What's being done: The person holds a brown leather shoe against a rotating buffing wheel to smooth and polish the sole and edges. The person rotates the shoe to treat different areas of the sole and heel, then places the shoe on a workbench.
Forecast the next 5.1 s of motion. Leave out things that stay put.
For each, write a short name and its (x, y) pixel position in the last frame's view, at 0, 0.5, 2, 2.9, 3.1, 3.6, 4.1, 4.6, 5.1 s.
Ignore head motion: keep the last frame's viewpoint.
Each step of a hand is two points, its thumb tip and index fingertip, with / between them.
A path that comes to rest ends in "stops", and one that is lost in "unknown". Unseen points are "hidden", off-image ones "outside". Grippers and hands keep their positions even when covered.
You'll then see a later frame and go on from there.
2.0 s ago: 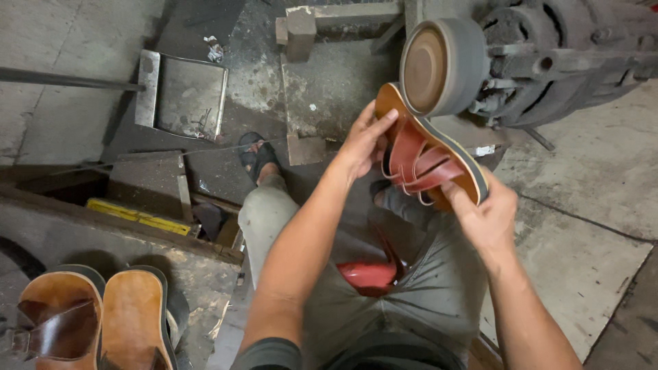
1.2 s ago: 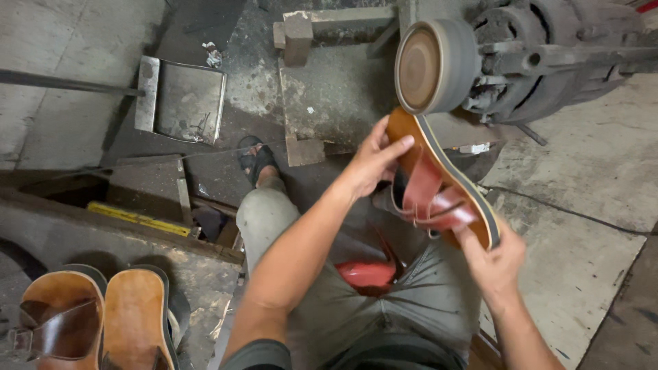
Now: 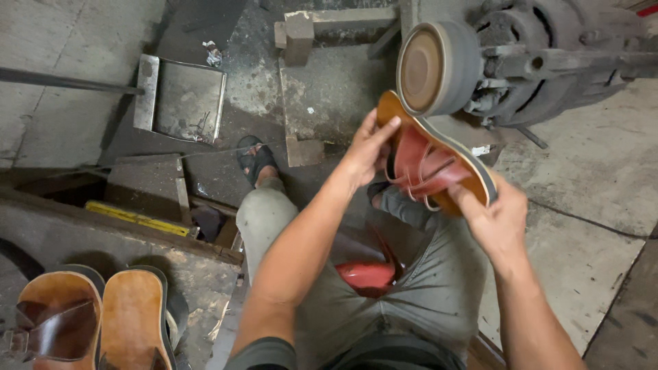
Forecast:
leather sandal with reddish-brown straps: (432, 159) (476, 213) (437, 170) (423, 213) (417, 219) (416, 177) (417, 174) (415, 179) (411, 176)
left hand: (400, 118)/(386, 105) (427, 181)/(423, 157) (406, 123)/(394, 119) (414, 170)/(421, 141) (421, 180)/(426, 147) (407, 117)/(397, 118) (404, 116)/(393, 112) (427, 139)/(414, 116) (420, 136)/(408, 117)
right hand: (450, 191)/(460, 190) (513, 257)/(510, 233) (456, 203)/(466, 207) (452, 276)/(459, 238) (442, 217)/(446, 177) (385, 139)/(396, 147) (398, 137)/(401, 142) (404, 157)/(408, 153) (401, 152)/(406, 152)

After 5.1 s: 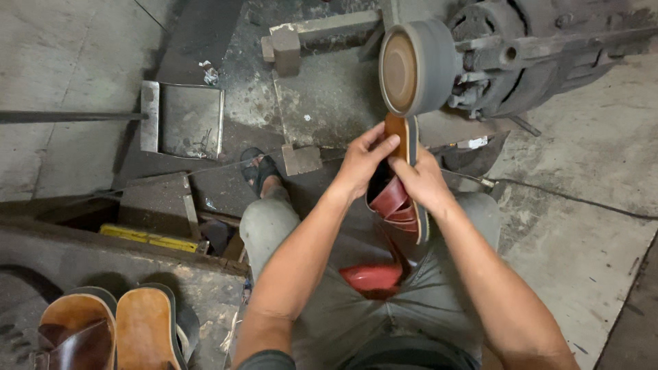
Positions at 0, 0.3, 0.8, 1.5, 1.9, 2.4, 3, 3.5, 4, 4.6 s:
leather sandal with reddish-brown straps: (401, 179) (401, 177) (401, 170) (403, 168) (404, 169) (403, 177) (404, 179) (405, 169) (412, 187) (413, 181)
left hand: (404, 139)/(393, 121) (401, 134)/(389, 119) (411, 153)/(399, 121) (413, 155)/(403, 123) (409, 152)/(398, 124) (412, 146)/(402, 122) (402, 138)/(394, 123) (413, 153)/(402, 123) (395, 130)/(389, 127) (397, 133)/(388, 124)

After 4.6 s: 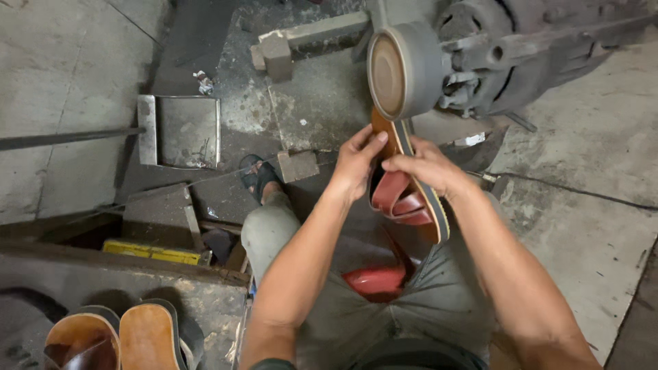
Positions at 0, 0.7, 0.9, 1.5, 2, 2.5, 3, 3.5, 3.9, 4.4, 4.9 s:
leather sandal with reddish-brown straps: (407, 182) (413, 193) (412, 195) (403, 184) (399, 179) (394, 181) (391, 176) (393, 169) (404, 190) (396, 181) (390, 175)
left hand: (389, 134)/(379, 125) (404, 166)/(392, 137) (403, 171)/(392, 144) (384, 130)/(383, 130) (388, 130)/(383, 128) (392, 139)/(383, 129) (399, 144)/(389, 126) (395, 151)/(387, 128) (400, 173)/(393, 147) (389, 142)/(391, 143) (380, 132)/(387, 131)
right hand: (384, 165)/(389, 147) (408, 193)/(409, 174) (413, 191)/(412, 175) (372, 147)/(383, 151) (381, 149)/(387, 153) (382, 153)/(391, 151) (385, 158)/(392, 151) (393, 159)/(397, 150) (405, 176)/(415, 169) (387, 151)/(396, 155) (378, 137)/(394, 149)

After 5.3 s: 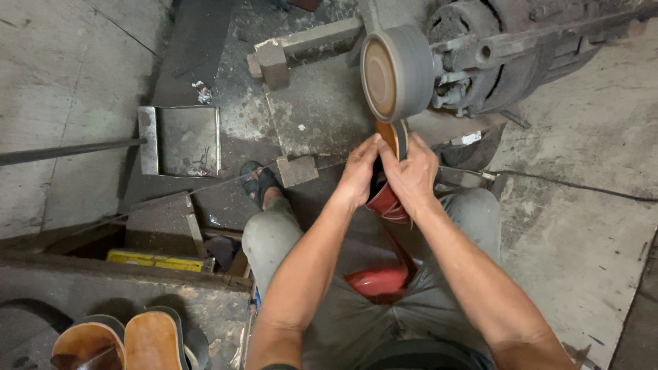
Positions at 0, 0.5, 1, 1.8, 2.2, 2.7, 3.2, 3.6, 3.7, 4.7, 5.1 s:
leather sandal with reddish-brown straps: (389, 173) (388, 170) (390, 166) (407, 190) (399, 189) (393, 177) (392, 177) (389, 175) (389, 174) (402, 188) (392, 172)
left hand: (377, 140)/(381, 133) (377, 141)/(382, 133) (392, 137)/(394, 127) (400, 171)/(395, 158) (393, 149)/(388, 143) (378, 138)/(385, 130) (376, 145)/(377, 134) (382, 147)/(382, 131) (385, 145)/(385, 130) (394, 171)/(389, 149) (406, 189)/(380, 135)
right hand: (378, 141)/(397, 155) (381, 143)/(396, 159) (388, 146)/(397, 148) (408, 166)/(419, 165) (387, 152)/(395, 160) (379, 136)/(395, 151) (382, 141)/(398, 158) (383, 147)/(397, 162) (384, 148)/(397, 160) (405, 164)/(413, 167) (388, 146)/(395, 156)

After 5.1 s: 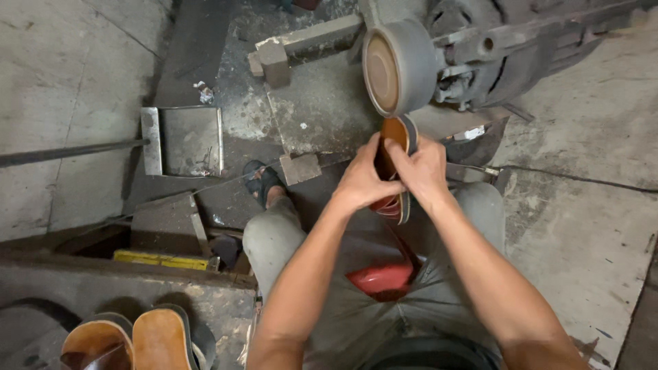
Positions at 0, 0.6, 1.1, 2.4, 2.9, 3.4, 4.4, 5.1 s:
leather sandal with reddish-brown straps: (395, 168) (390, 165) (391, 158) (389, 144) (383, 141) (378, 140) (372, 136) (362, 133)
left hand: (409, 185)/(382, 131) (406, 170)/(378, 129) (402, 178)/(378, 128) (388, 160)/(379, 125) (384, 150)/(389, 130) (376, 156)/(374, 125) (375, 153)/(386, 138) (364, 149)/(367, 122)
right hand: (390, 142)/(398, 152) (379, 130)/(396, 149) (386, 139)/(400, 153) (386, 134)/(397, 147) (392, 145)/(401, 148) (376, 134)/(387, 143) (387, 150)/(397, 142) (369, 130)/(380, 142)

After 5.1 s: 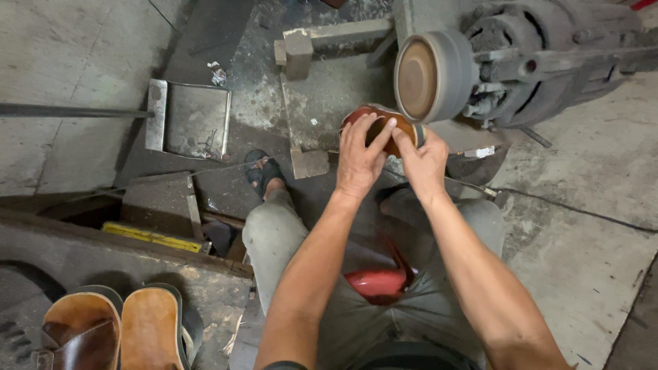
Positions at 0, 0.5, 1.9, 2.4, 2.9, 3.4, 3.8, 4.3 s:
leather sandal with reddish-brown straps: (385, 132) (395, 129) (402, 133) (402, 132) (398, 139) (401, 140) (410, 144) (422, 155)
left hand: (383, 148)/(393, 121) (397, 144)/(412, 128) (401, 149)/(417, 130) (399, 151)/(416, 131) (400, 161)/(394, 123) (399, 161)/(402, 125) (409, 163)/(421, 136) (369, 123)/(352, 125)
right hand: (394, 129)/(402, 143) (411, 139)/(416, 144) (417, 139)/(422, 146) (415, 141)/(421, 146) (399, 124)/(410, 139) (408, 136)/(414, 151) (422, 146)/(427, 150) (456, 166)/(463, 155)

